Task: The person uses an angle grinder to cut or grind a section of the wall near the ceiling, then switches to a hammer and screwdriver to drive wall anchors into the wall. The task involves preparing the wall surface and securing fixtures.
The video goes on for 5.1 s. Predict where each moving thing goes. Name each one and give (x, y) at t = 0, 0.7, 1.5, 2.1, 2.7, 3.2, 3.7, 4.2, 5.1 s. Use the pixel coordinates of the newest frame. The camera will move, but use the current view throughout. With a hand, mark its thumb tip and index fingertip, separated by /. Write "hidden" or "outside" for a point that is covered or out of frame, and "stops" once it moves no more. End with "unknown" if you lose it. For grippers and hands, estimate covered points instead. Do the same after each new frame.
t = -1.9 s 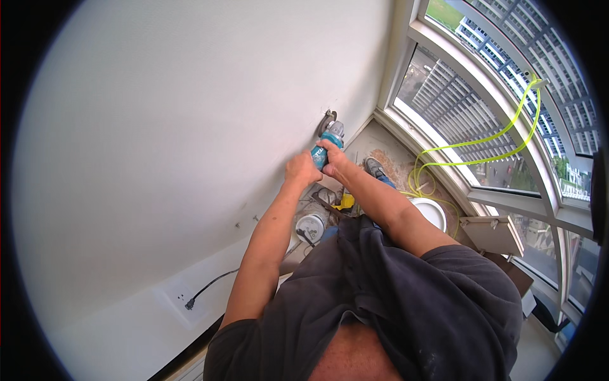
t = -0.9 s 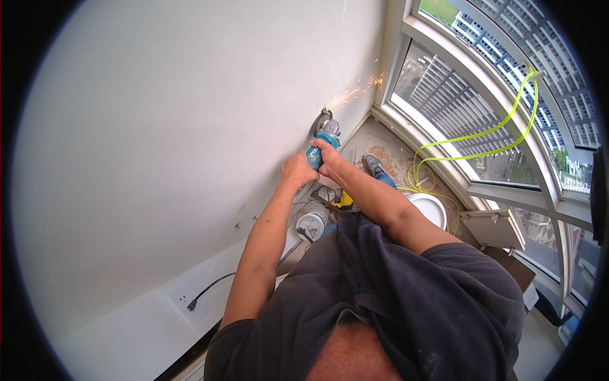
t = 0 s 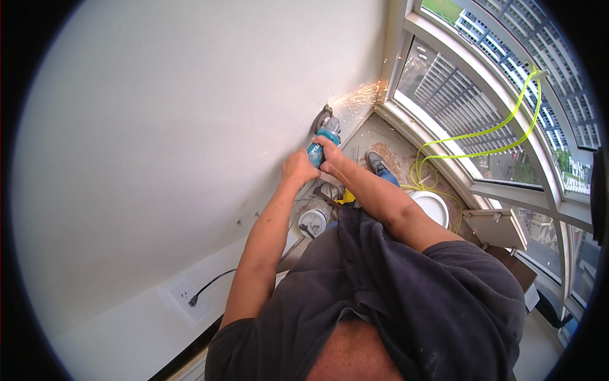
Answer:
teal angle grinder: (324, 142) (350, 148) (379, 139) (340, 111) (353, 103) (384, 136) (385, 125) (334, 118) (331, 125)
left hand: (315, 175)/(304, 159) (347, 182)/(334, 166) (368, 158)/(362, 151) (320, 145)/(309, 121) (332, 128)/(324, 108) (381, 166)/(369, 148) (395, 149)/(373, 133) (318, 146)/(309, 130) (313, 155)/(305, 140)
right hand: (311, 139)/(312, 142) (338, 148)/(341, 149) (365, 136)/(360, 150) (329, 105)/(314, 111) (342, 95)/(330, 98) (383, 132)/(374, 134) (378, 140)/(375, 129) (324, 117)/(312, 121) (329, 121)/(314, 124)

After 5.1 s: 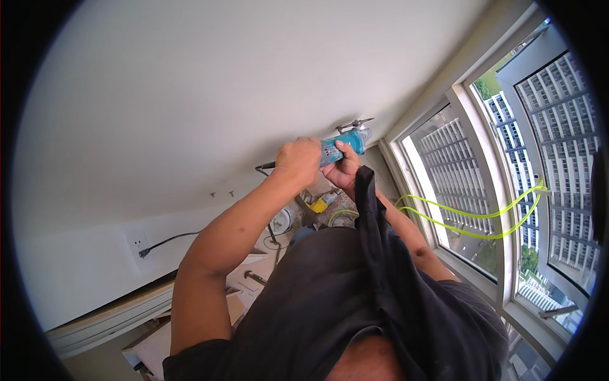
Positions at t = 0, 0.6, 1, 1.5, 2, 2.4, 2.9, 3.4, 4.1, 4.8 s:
teal angle grinder: (337, 147) (334, 143) (334, 143) (333, 145) stops
left hand: (308, 167)/(308, 150) (305, 158)/(306, 142) (305, 159)/(306, 144) (306, 161)/(306, 144) (305, 160)/(305, 145) (306, 159)/(304, 145) (299, 162)/(300, 148) (302, 160)/(304, 147) (294, 161)/(295, 148) (301, 159)/(300, 147)
right hand: (337, 142)/(322, 138) (337, 139)/(321, 134) (336, 139)/(321, 135) (335, 140)/(321, 137) (334, 140)/(319, 138) (333, 140)/(320, 137) stops

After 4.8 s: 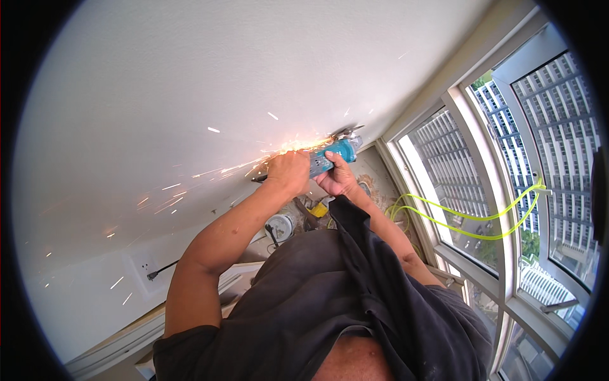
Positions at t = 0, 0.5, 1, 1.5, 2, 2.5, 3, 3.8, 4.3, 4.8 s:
teal angle grinder: (325, 157) (328, 164) (349, 159) (364, 140) (356, 141) (357, 159) (358, 154) (352, 154) stops
left hand: (299, 174)/(297, 161) (297, 185)/(296, 170) (321, 175)/(322, 159) (333, 147)/(333, 130) (347, 137)/(350, 121) (335, 133)/(342, 126) (346, 129)/(354, 122) (344, 133)/(350, 123) (344, 131)/(350, 121) (339, 131)/(345, 124)
right hand: (326, 152)/(317, 147) (330, 162)/(316, 158) (353, 152)/(333, 151) (355, 152)/(380, 131) (338, 136)/(353, 107) (333, 140)/(346, 115) (340, 132)/(350, 120) (337, 136)/(344, 126) (336, 134)/(345, 123) (332, 131)/(341, 120)

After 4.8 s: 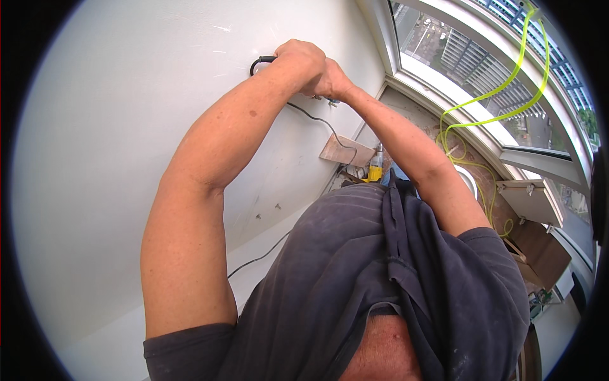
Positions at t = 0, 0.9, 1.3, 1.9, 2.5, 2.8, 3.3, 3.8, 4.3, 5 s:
teal angle grinder: (328, 98) (329, 78) (332, 75) (333, 76) (330, 74) (329, 75) (330, 75) (331, 76) (330, 76) (322, 68)
left hand: (294, 86)/(299, 77) (291, 89)/(290, 79) (287, 87)/(289, 77) (292, 89)/(292, 77) (289, 91)/(289, 78) (287, 93)/(288, 81) (292, 92)/(291, 80) (294, 94)/(294, 80) (292, 94)/(291, 80) (261, 94)/(259, 80)
right hand: (297, 90)/(302, 77) (291, 95)/(295, 74) (287, 93)/(298, 78) (290, 96)/(299, 81) (287, 96)/(291, 75) (286, 99)/(291, 79) (288, 98)/(293, 78) (292, 99)/(294, 77) (292, 99)/(293, 78) (275, 87)/(273, 69)

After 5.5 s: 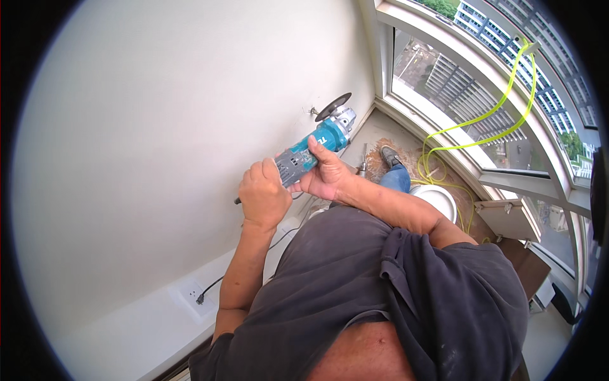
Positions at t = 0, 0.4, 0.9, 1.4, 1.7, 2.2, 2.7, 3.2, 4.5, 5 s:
teal angle grinder: (312, 149) (310, 166) (300, 162) (298, 154) (300, 152) (302, 150) (301, 150) (300, 150) (307, 162) (308, 161)
left hand: (278, 180)/(270, 165) (293, 203)/(279, 188) (289, 206)/(274, 190) (284, 195)/(271, 179) (284, 192)/(272, 178) (287, 191)/(275, 177) (287, 191)/(274, 177) (286, 190)/(273, 176) (299, 199)/(286, 189) (301, 198)/(287, 187)
right hand: (312, 137)/(292, 151) (306, 153)/(302, 159) (291, 162)/(286, 165) (292, 151)/(286, 154) (293, 150)/(289, 152) (296, 148)/(291, 150) (296, 149)/(291, 150) (295, 148)/(291, 149) (299, 159)/(297, 162) (300, 159)/(296, 161)

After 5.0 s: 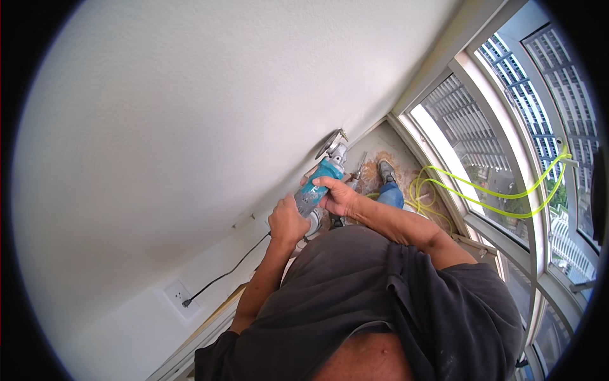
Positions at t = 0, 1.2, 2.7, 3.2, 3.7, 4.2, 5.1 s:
teal angle grinder: (321, 181) (261, 275) (298, 287) (298, 281) (307, 289) (329, 299) (340, 304)
left hand: (304, 216)/(292, 202) (314, 278)/(286, 272) (336, 305)/(324, 308) (331, 303)/(313, 307) (322, 303)/(317, 292) (343, 302)/(344, 301) (349, 302)/(351, 304)
right hand: (315, 181)/(308, 179) (272, 300)/(266, 288) (287, 276)/(294, 275) (289, 268)/(297, 270) (305, 290)/(309, 292) (408, 225)/(410, 223) (435, 222)/(439, 222)

